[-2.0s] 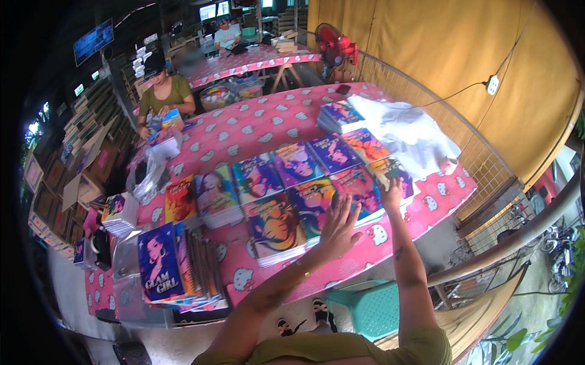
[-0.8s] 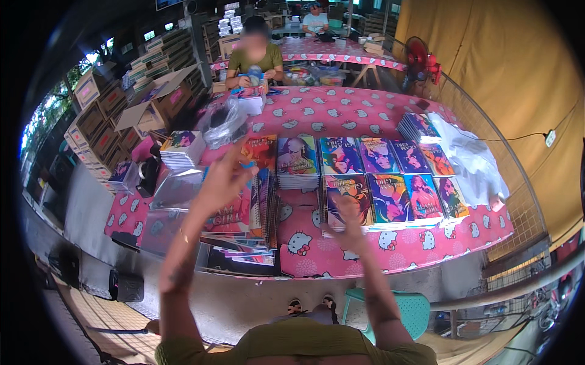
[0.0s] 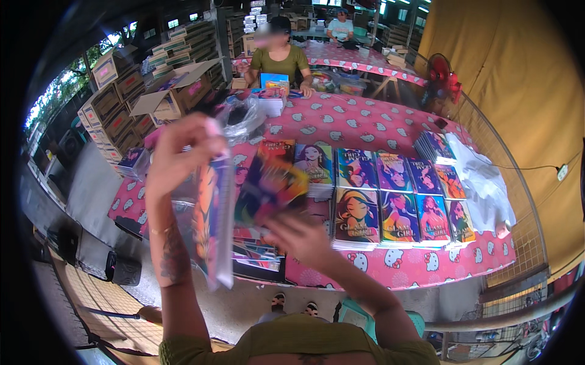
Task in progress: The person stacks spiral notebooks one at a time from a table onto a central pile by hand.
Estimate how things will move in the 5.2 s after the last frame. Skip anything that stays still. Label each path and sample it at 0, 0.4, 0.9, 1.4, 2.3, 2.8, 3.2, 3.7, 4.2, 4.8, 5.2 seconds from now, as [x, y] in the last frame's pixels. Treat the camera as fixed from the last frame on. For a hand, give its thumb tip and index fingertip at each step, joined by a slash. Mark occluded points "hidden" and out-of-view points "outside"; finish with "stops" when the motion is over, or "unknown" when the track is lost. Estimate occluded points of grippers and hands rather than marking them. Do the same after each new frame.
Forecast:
orange-face notebook: [213, 214] [235, 210] [235, 210] hidden hidden hidden hidden hidden hidden hidden hidden
rainbow portrait notebook: [271, 192] [253, 193] [253, 193] hidden hidden hidden hidden hidden hidden hidden hidden
red and yellow notebook: [277, 151] [277, 151] [246, 128] [226, 210] [224, 200] [224, 200] hidden hidden hidden hidden hidden
green and purple notebook: [314, 164] [311, 160] [266, 164] [265, 207] [265, 207] [265, 207] hidden hidden hidden hidden hidden
teal and blue notebook: [356, 169] [356, 169] [356, 169] [356, 169] [347, 153] [163, 108] [229, 195] [229, 195] [229, 195] [229, 195] hidden
lilac portrait notebook: [394, 172] [394, 172] [394, 172] [394, 172] [393, 173] [294, 149] [263, 199] [263, 199] hidden hidden hidden
navy portrait notebook: [424, 176] [424, 176] [424, 176] [424, 176] [424, 176] [424, 176] [424, 176] [424, 176] [418, 171] [264, 7] [228, 198]
orange swirl notebook: [450, 182] [450, 182] [450, 182] [450, 182] [450, 182] [450, 182] [450, 182] [449, 179] [450, 179] [374, 140] [267, 184]
left hand: [223, 148]/[218, 147] [242, 140]/[241, 135] [223, 124]/[221, 113] [253, 166]/[262, 148] [341, 152]/[334, 148] [150, 45]/[157, 36] [233, 129]/[227, 97] [400, 190]/[403, 179] [410, 175]/[401, 169] outside [234, 147]/[234, 125]
right hand: [278, 236]/[277, 225] [309, 184]/[308, 172] [302, 164]/[300, 152] [238, 261]/[216, 247] [397, 180]/[408, 170] [311, 177]/[324, 143] [316, 197]/[322, 181] [440, 196]/[448, 192] [462, 188]/[469, 183] [397, 170]/[401, 146] [271, 224]/[280, 199]

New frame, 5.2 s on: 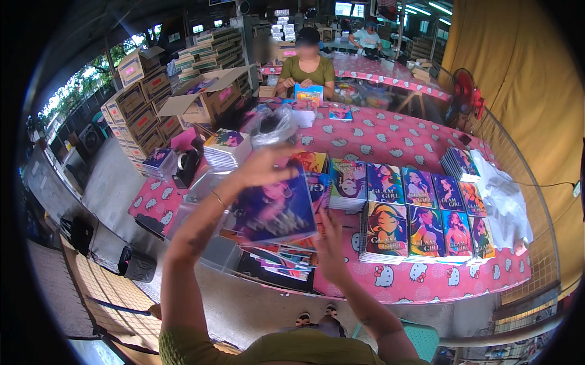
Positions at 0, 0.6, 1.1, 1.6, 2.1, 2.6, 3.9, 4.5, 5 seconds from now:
navy portrait notebook: [277, 204] [283, 200] [291, 193] [291, 193] hidden hidden hidden hidden hidden
orange swirl notebook: [319, 193] [319, 207] [333, 198] hidden hidden hidden hidden hidden hidden
pink and cyan notebook: [457, 234] [457, 234] [457, 234] [457, 231] [403, 176] [295, 191] hidden hidden hidden
cream and green notebook: [482, 236] [482, 236] [482, 236] [483, 237] [489, 210] [343, 194] hidden hidden hidden
rainbow portrait notebook: [425, 232] [425, 232] [425, 232] [425, 232] [425, 232] [438, 236] [312, 205] [312, 205] hidden
red and yellow notebook: [311, 162] [311, 162] [311, 162] [311, 162] [311, 162] [311, 162] [311, 162] [239, 90] [279, 187]
green and purple notebook: [348, 180] [348, 180] [348, 180] [348, 180] [348, 180] [348, 180] [330, 172] [297, 191] [328, 199]
left hand: [285, 155]/[286, 133] [273, 179]/[265, 168] [338, 262]/[329, 218] [451, 260]/[457, 252] [349, 214]/[347, 197] [324, 265]/[322, 224] [256, 167]/[256, 168] [225, 121]/[215, 102] [249, 205]/[247, 176]
right hand: [315, 233]/[325, 209] [324, 188]/[335, 178] [406, 234]/[422, 216] [474, 262]/[481, 247] [477, 230]/[480, 221] [403, 220]/[410, 206] [346, 201]/[345, 192] [321, 207]/[327, 176] [355, 191]/[350, 174]

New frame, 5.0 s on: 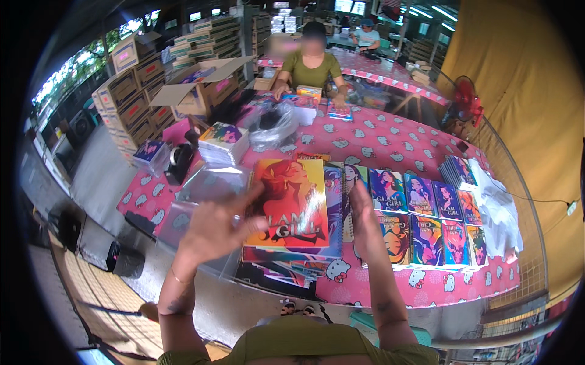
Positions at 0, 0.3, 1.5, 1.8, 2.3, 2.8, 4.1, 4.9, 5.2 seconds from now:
red and yellow notebook: [289, 203] [287, 203] [285, 195] [279, 198] [251, 202] [251, 202] hidden hidden hidden
green and purple notebook: [335, 210] [333, 208] [332, 203] [318, 207] [294, 208] [294, 208] hidden hidden hidden
teal and blue notebook: [388, 191] [388, 191] [388, 191] [388, 191] [383, 187] [401, 171] [310, 184] stops
lilac portrait notebook: [420, 194] [420, 194] [420, 194] [420, 194] [423, 189] [447, 188] [337, 189] stops
navy portrait notebook: [447, 201] [447, 201] [447, 201] [447, 201] [447, 201] [447, 201] [447, 201] [444, 184] [472, 185]
orange swirl notebook: [470, 207] [470, 207] [470, 207] [470, 207] [470, 207] [470, 207] [470, 207] [497, 192] [502, 217]
left hand: [253, 222]/[248, 186] [244, 182]/[256, 183] [223, 211]/[238, 204] [215, 209]/[229, 197] [381, 206]/[373, 195] [409, 197]/[406, 176] [423, 219]/[419, 202] [433, 198]/[426, 193] [432, 219]/[427, 210]
right hand: [367, 205]/[357, 183] [339, 204]/[341, 187] [349, 202]/[342, 187] [343, 200]/[346, 185] [400, 194]/[410, 185] [446, 198]/[446, 188] [430, 208]/[436, 200] [475, 223]/[478, 214] [478, 241]/[483, 234]

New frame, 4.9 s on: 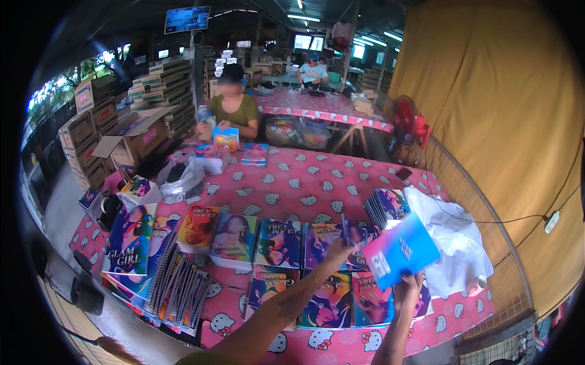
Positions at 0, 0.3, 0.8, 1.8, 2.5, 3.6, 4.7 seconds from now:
navy portrait notebook: [352, 235] [316, 245] [72, 188] [138, 240] [138, 240] hidden hidden
orange swirl notebook: [400, 251] [396, 283] [177, 218] [176, 241] hidden hidden hidden
pink and cyan notebook: [372, 299] [372, 299] [372, 299] [378, 300] [81, 267] [123, 244] hidden
cream and green notebook: [417, 298] [417, 298] [417, 298] [422, 293] [152, 232] [159, 252] hidden
orange-face notebook: [271, 292] [271, 292] [271, 292] [271, 292] [271, 292] [254, 320] [141, 242]
rainbow portrait notebook: [326, 301] [326, 301] [326, 301] [326, 301] [326, 301] [361, 298] [182, 278]
green and purple notebook: [234, 238] [234, 238] [234, 238] [234, 238] [234, 238] [234, 238] [250, 237]
left hand: [355, 249]/[349, 243] [289, 286]/[281, 275] [69, 224]/[68, 207] [377, 319]/[386, 311] [50, 173]/[62, 168] [227, 317]/[226, 302] [157, 221]/[163, 217]
right hand: [409, 276]/[414, 264] [392, 309]/[405, 298] [176, 254]/[149, 241] [435, 302]/[451, 289] [182, 270]/[192, 232] [373, 318]/[372, 306] [248, 260]/[249, 253]

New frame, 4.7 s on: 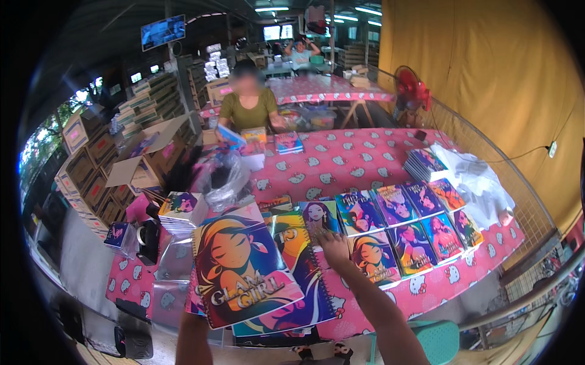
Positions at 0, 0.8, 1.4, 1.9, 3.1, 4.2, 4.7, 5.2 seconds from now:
red and yellow notebook: [275, 204] [90, 180] [225, 269] [225, 269] [254, 267] [227, 275] stops
green and purple notebook: [320, 219] [334, 254] [284, 266] [284, 266] [312, 272] hidden hidden hidden
teal and blue notebook: [359, 212] [359, 212] [359, 212] [359, 212] [359, 212] [359, 212] [366, 186] outside
lilac portrait notebook: [395, 204] [395, 204] [395, 204] [395, 204] [395, 204] [387, 204] [390, 205] [381, 172]
left hand: [220, 236]/[221, 230] [48, 178]/[50, 159] [167, 214]/[175, 197] [214, 309]/[180, 268] [307, 348]/[273, 314] [364, 246]/[351, 235] [359, 200]/[355, 199] unknown
right hand: [325, 242]/[323, 235] [362, 181]/[327, 143] [316, 254]/[315, 216] [264, 212]/[273, 164] [244, 198]/[256, 187] [390, 214]/[399, 204] [389, 216]/[400, 201] [401, 172]/[396, 152]

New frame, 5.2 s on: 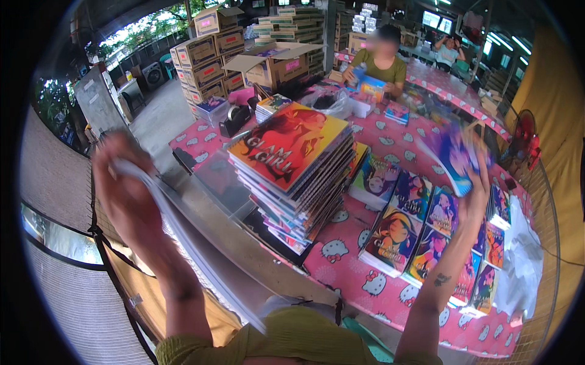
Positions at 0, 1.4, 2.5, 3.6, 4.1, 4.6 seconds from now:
teal and blue notebook: [197, 242] [263, 131] hidden hidden hidden hidden
lilac portrait notebook: [452, 160] [276, 145] hidden hidden hidden hidden
navy portrait notebook: hidden [478, 231] [265, 126] [291, 121] [291, 121] hidden
orange swirl notebook: [495, 246] [497, 251] [340, 154] [334, 144] [334, 144] hidden
pink and cyan notebook: [466, 278] [466, 278] [466, 278] [477, 286] [183, 22] [306, 124]
cream and green notebook: [485, 287] [485, 287] [485, 287] [493, 299] [509, 150] [327, 145]
rainbow portrait notebook: [428, 257] [428, 257] [428, 257] [428, 257] [428, 257] [441, 264]
left hand: [143, 166]/[141, 136] [468, 235]/[463, 220] [306, 86]/[318, 18] [462, 294]/[472, 289] [184, 79]/[174, 50] [354, 274]/[372, 231]
right hand: [468, 170]/[475, 153] [502, 260]/[511, 256] [330, 154]/[346, 129] [490, 299]/[492, 295] [468, 168]/[481, 156] [421, 238]/[438, 235]

